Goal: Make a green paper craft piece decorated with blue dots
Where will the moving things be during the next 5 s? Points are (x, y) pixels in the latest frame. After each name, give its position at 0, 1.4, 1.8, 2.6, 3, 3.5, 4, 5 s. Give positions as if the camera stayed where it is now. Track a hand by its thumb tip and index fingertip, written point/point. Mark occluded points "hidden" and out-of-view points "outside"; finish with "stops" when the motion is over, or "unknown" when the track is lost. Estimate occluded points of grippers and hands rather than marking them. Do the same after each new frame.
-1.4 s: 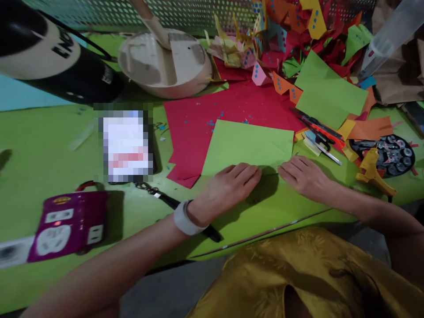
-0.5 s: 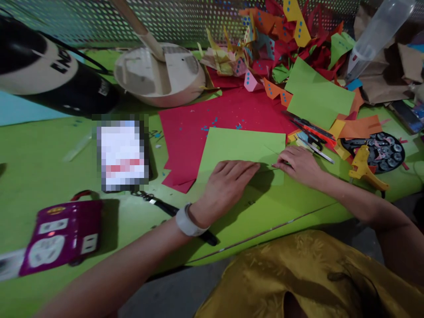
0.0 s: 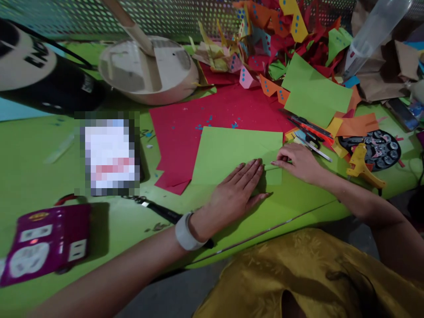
folded green paper piece: (248, 174) (253, 174) (249, 183) (250, 173) (248, 174) (248, 175) (249, 178) (245, 178)
left hand: (267, 196)/(268, 165) (267, 198)/(266, 164) (254, 206)/(246, 169) (279, 205)/(265, 166) (276, 203)/(267, 168) (275, 204)/(267, 169) (271, 210)/(264, 170) (257, 217)/(249, 174)
right hand: (271, 160)/(278, 163) (268, 203)/(264, 167) (271, 199)/(264, 165) (268, 192)/(260, 159) (259, 201)/(257, 160) (262, 199)/(261, 160) (272, 200)/(270, 159) (258, 205)/(251, 167)

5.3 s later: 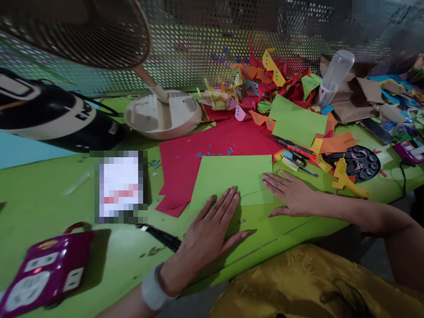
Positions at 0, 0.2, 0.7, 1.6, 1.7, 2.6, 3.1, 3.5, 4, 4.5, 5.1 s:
folded green paper piece: (238, 196) (237, 196) (248, 192) (243, 198) (244, 198) (236, 165) (241, 167) (230, 160) (248, 182) (250, 187) (248, 179)
left hand: (249, 232)/(242, 192) (242, 236)/(234, 195) (270, 186)/(254, 205) (225, 203)/(207, 229) (227, 200)/(210, 222) (239, 155)/(243, 165) (237, 155)/(237, 169) (224, 144)/(223, 157) (245, 161)/(243, 171) (254, 171)/(246, 185) (250, 167)/(247, 178)
right hand: (269, 217)/(263, 182) (275, 216)/(268, 179) (274, 216)/(266, 178) (275, 212)/(268, 179) (275, 211)/(268, 179) (258, 165)/(265, 151) (255, 173)/(257, 169) (262, 167)/(262, 165) (264, 181)/(246, 178) (261, 190)/(247, 197) (260, 183)/(247, 188)

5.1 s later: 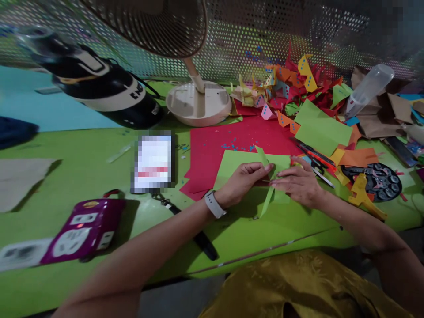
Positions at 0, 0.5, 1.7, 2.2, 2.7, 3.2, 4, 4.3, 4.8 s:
folded green paper piece: (270, 179) (274, 171) (274, 165) (272, 162) (279, 165) (283, 162) (279, 159) (280, 161) (280, 164)
left hand: (276, 168)/(268, 178) (272, 173)/(277, 173) (269, 166)/(263, 174) (267, 163)/(261, 168) (271, 169)/(268, 171) (275, 170)/(273, 171) (278, 176)/(274, 177) (281, 178)/(275, 180) (282, 181)/(276, 184)
right hand: (281, 185)/(268, 188) (277, 178)/(278, 174) (277, 177)/(278, 168) (278, 170)/(282, 172) (278, 174)/(277, 173) (281, 169)/(288, 171) (286, 166)/(281, 170) (286, 169)/(282, 172) (287, 170)/(279, 173)

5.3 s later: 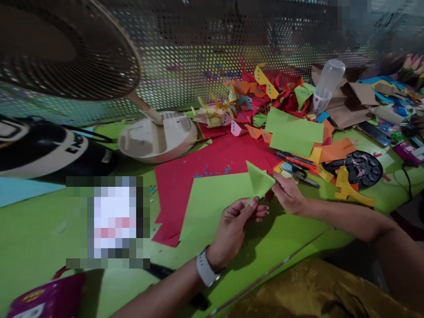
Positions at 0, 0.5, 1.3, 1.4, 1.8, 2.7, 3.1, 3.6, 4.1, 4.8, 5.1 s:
left hand: (261, 203)/(259, 204) (264, 205)/(263, 207) (255, 193)/(256, 196) (254, 192)/(255, 195) (255, 191)/(254, 195) (252, 188)/(251, 190) (254, 191)/(254, 194) (253, 194)/(251, 196) (253, 194)/(250, 197) (250, 193)/(249, 195) (247, 191)/(246, 194)
right hand: (266, 182)/(265, 190) (266, 183)/(258, 186) (260, 177)/(269, 187) (262, 175)/(268, 184) (262, 176)/(268, 174) (258, 186)/(265, 182) (258, 190)/(265, 184) (255, 195)/(258, 182) (263, 175)/(267, 183) (260, 183)/(264, 187) (268, 168)/(267, 170)

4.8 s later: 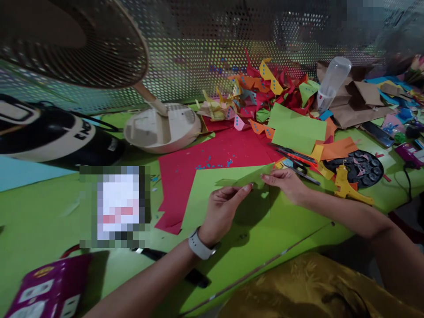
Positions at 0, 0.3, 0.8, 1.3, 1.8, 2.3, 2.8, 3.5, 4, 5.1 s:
folded green paper piece: (256, 177) (255, 174) (256, 178) (255, 178) (247, 183) (249, 176) (254, 183) (243, 176) (248, 178) (255, 176)
left hand: (251, 186)/(250, 188) (248, 184)/(246, 187) (252, 187)/(249, 190) (249, 184)/(243, 191) (260, 192)/(261, 190) (251, 189)/(252, 189) (251, 183)/(249, 182) (241, 177)/(230, 176) (245, 182)/(239, 176) (252, 183)/(246, 179)
right hand: (261, 177)/(264, 181) (270, 162)/(268, 165) (267, 167)/(269, 168) (262, 177)/(265, 172) (257, 187)/(264, 184) (260, 180)/(267, 177) (264, 183)/(261, 176) (275, 159)/(273, 162) (290, 154)/(285, 156) (353, 185)/(347, 178)

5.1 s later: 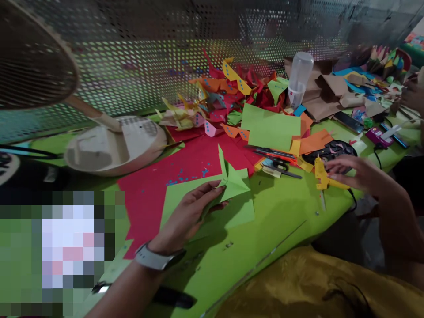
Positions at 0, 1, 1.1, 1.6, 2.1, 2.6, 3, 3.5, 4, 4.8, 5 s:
folded green paper piece: (232, 181) (229, 181) (230, 181) (231, 181) (227, 179) (235, 185) (240, 181) (243, 175) (205, 170) (206, 174) (206, 174)
black-handled scissors: (276, 163) (276, 163) (276, 163) (275, 159) (273, 154) (260, 171) (247, 176) (249, 172) (238, 183) (232, 195) (232, 195)
left hand: (227, 189)/(223, 186) (224, 187)/(221, 185) (225, 188)/(221, 186) (222, 188)/(222, 184) (220, 187)/(220, 181) (229, 193)/(227, 189) (216, 186)/(226, 187) (245, 201)/(250, 203) (209, 181)/(214, 193) (203, 181)/(209, 194) (204, 181)/(211, 194)
right hand: (329, 174)/(323, 167) (289, 151)/(287, 151) (288, 150)/(287, 151) (283, 163)/(285, 159) (293, 160)/(299, 159) (257, 192)/(264, 173) (249, 185)/(257, 170) (249, 179)/(259, 167) (245, 200)/(257, 189) (239, 212)/(257, 201) (238, 212)/(257, 201)

